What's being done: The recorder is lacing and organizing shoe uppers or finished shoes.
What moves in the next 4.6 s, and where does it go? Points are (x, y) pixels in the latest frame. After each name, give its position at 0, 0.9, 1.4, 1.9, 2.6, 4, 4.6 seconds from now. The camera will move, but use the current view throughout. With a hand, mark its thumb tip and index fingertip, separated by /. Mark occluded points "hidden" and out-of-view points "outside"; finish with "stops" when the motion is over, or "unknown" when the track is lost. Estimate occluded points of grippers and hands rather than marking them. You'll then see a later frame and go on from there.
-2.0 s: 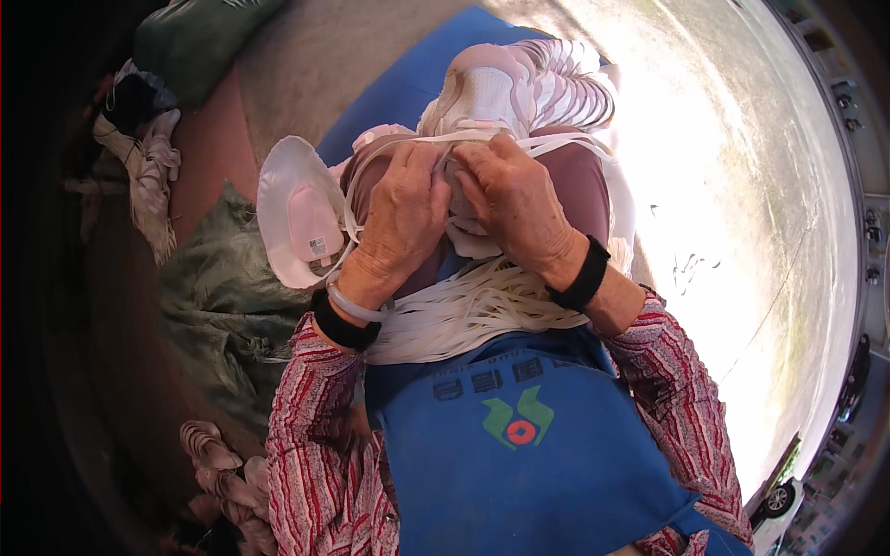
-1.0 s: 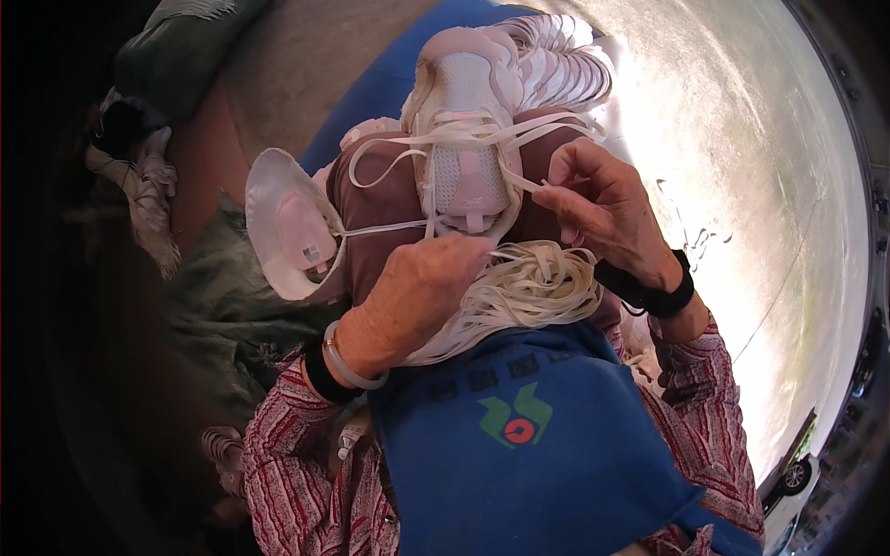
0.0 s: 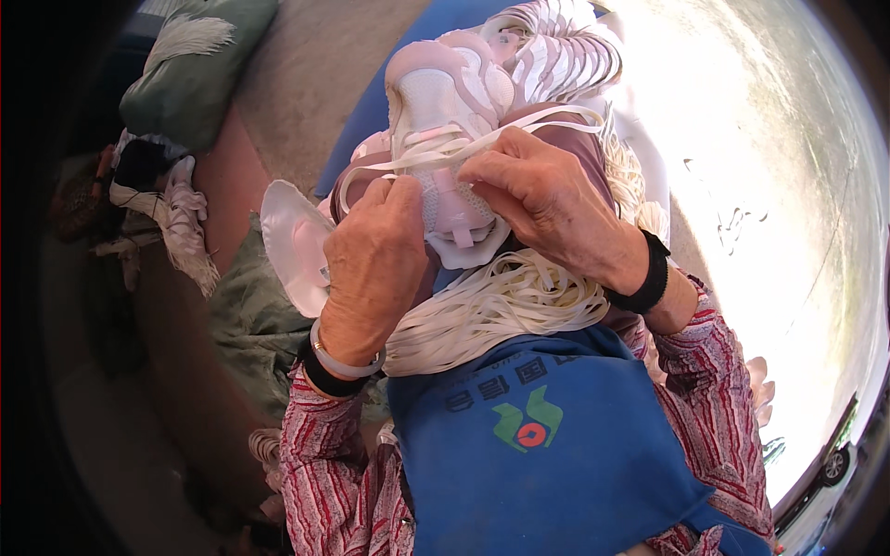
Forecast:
pink and white shoe upper: (439, 136) (439, 140) (428, 151) (429, 150) (429, 150) (437, 146) (440, 141)
left hand: (414, 201)/(411, 197) (434, 185)/(428, 179) (433, 194)/(425, 178) (566, 332)/(580, 316) (409, 194)/(414, 180) (430, 183)/(421, 179) (434, 181)/(425, 175)
right hand: (487, 192)/(471, 178) (472, 178)/(471, 167) (481, 186)/(485, 179) (476, 189)/(485, 186) (490, 173)/(472, 163) (474, 177)/(475, 176) (472, 189)/(451, 165)

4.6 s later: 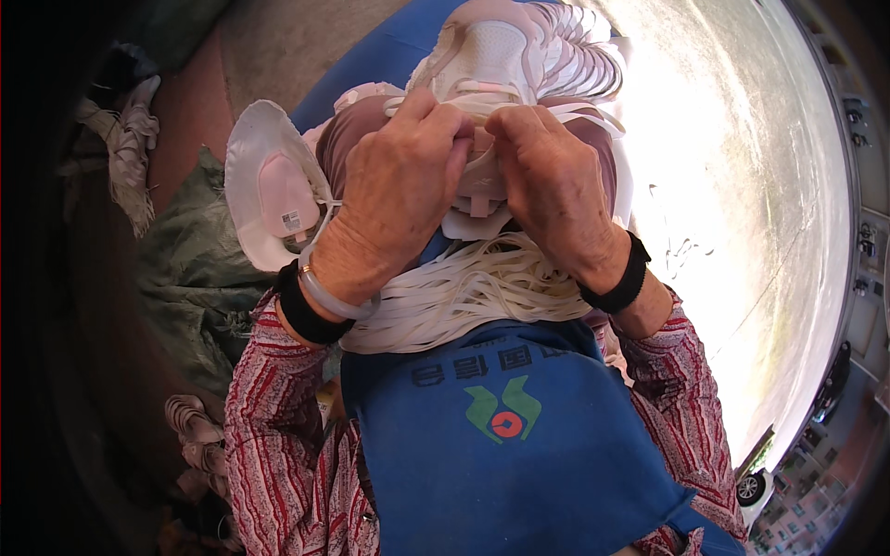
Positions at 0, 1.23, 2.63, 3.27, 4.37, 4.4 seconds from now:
white flat shoelace: (481, 104) (476, 112) (481, 132) (479, 115) (487, 123) (486, 125)
left hand: (468, 139)/(460, 130) (400, 165)/(416, 188) (96, 281)/(103, 301) (445, 142)/(434, 125) (433, 136)/(430, 115) (439, 151)/(439, 127)
right hand: (502, 159)/(494, 128) (448, 231)/(445, 215) (693, 142)/(677, 145) (508, 136)/(517, 133) (522, 161)/(533, 144) (523, 159)/(535, 141)

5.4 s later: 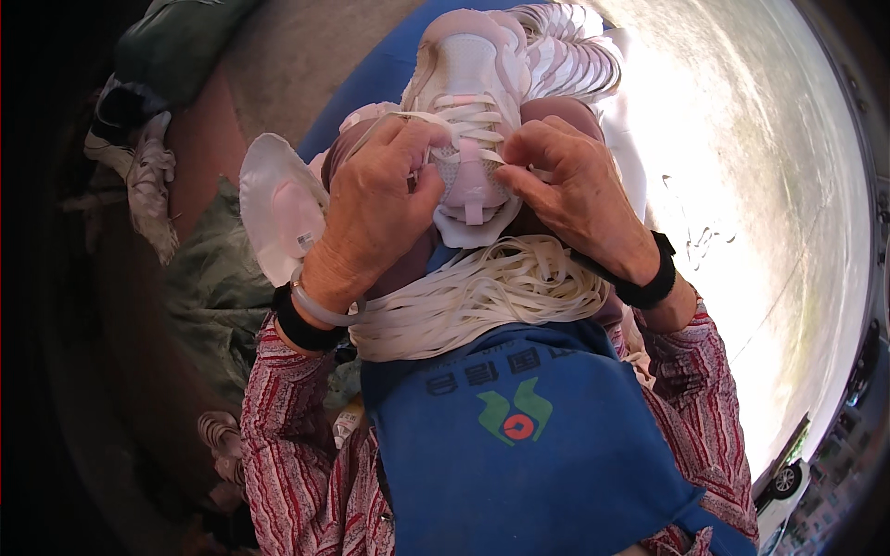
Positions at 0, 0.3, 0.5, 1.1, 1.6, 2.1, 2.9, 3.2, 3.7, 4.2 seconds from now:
white flat shoelace: (467, 132) (475, 132) (473, 129) (467, 134) (473, 135) (467, 135) (485, 115) (484, 115) (488, 103) (465, 129)
left hand: (433, 167)/(438, 153) (449, 162)/(446, 155) (447, 156)/(439, 153) (396, 170)/(397, 144) (214, 259)/(212, 262) (384, 184)/(392, 180) (463, 144)/(451, 136) (458, 147)/(450, 138) (453, 144)/(454, 128) (352, 174)/(383, 153)
right hand: (505, 171)/(520, 164) (506, 168)/(523, 167) (505, 166)/(522, 167) (539, 182)/(533, 167) (555, 169)/(548, 160) (571, 162)/(563, 150) (511, 149)/(509, 136) (509, 151)/(515, 140) (501, 155)/(507, 139) (507, 172)/(504, 144)

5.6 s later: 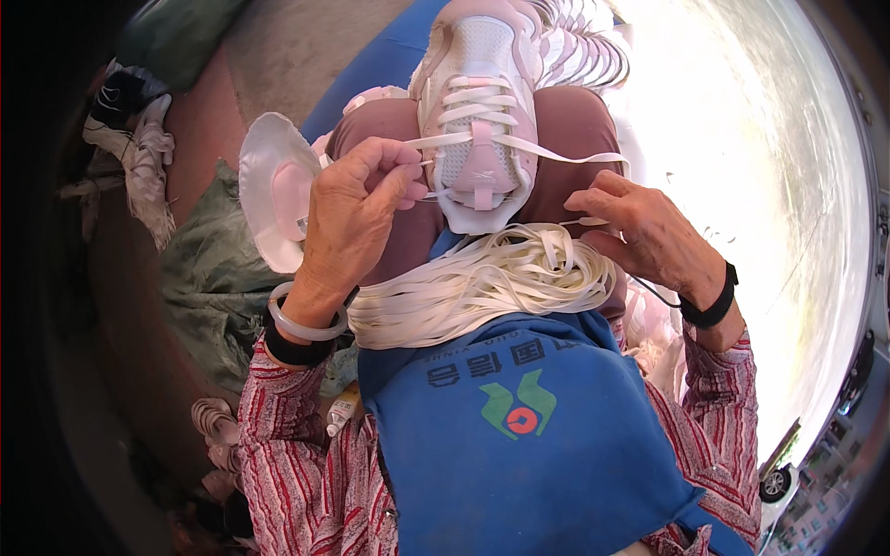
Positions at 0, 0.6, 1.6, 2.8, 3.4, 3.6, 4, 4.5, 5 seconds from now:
white flat shoelace: (480, 122) (481, 112) (484, 111) (485, 107) (481, 103) (484, 95) (481, 101) (484, 100) (481, 111)
left hand: (412, 168)/(420, 160) (410, 138)/(409, 128) (412, 127)/(402, 126) (440, 157)/(422, 124) (426, 147)/(433, 115) (437, 146)/(449, 118) (432, 142)/(430, 120) (438, 153)/(430, 136) (532, 214)/(549, 243)
right hand: (587, 228)/(583, 210) (557, 137)/(558, 131) (538, 135)/(547, 136) (534, 156)/(541, 129) (534, 162)/(527, 131) (527, 139)/(518, 119) (459, 166)/(457, 149) (467, 162)/(473, 149) (500, 374)/(501, 361)

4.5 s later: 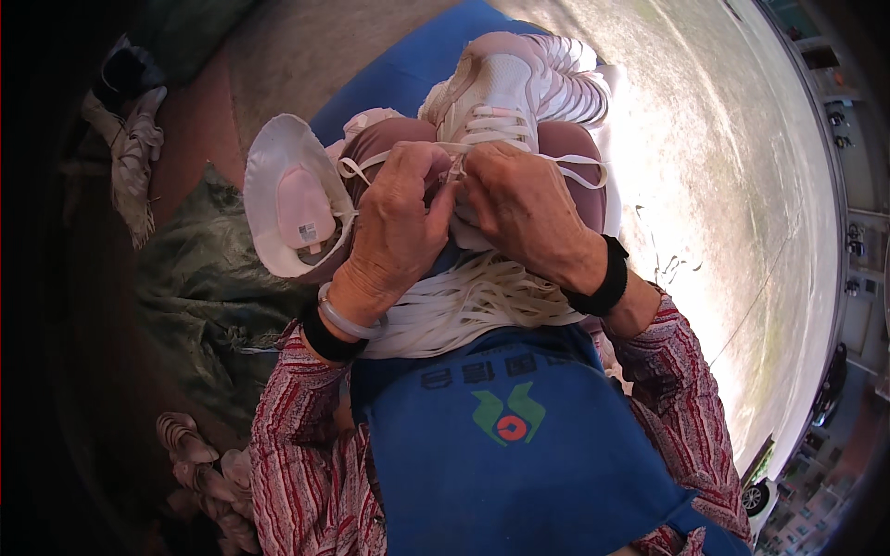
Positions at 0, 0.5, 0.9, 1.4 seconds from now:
left hand: (449, 178)/(444, 163) (525, 235)/(535, 262) (484, 186)/(505, 214) (487, 214)/(493, 241)
right hand: (473, 188)/(478, 177) (502, 366)/(501, 356) (496, 344)/(495, 336) (515, 305)/(516, 306)

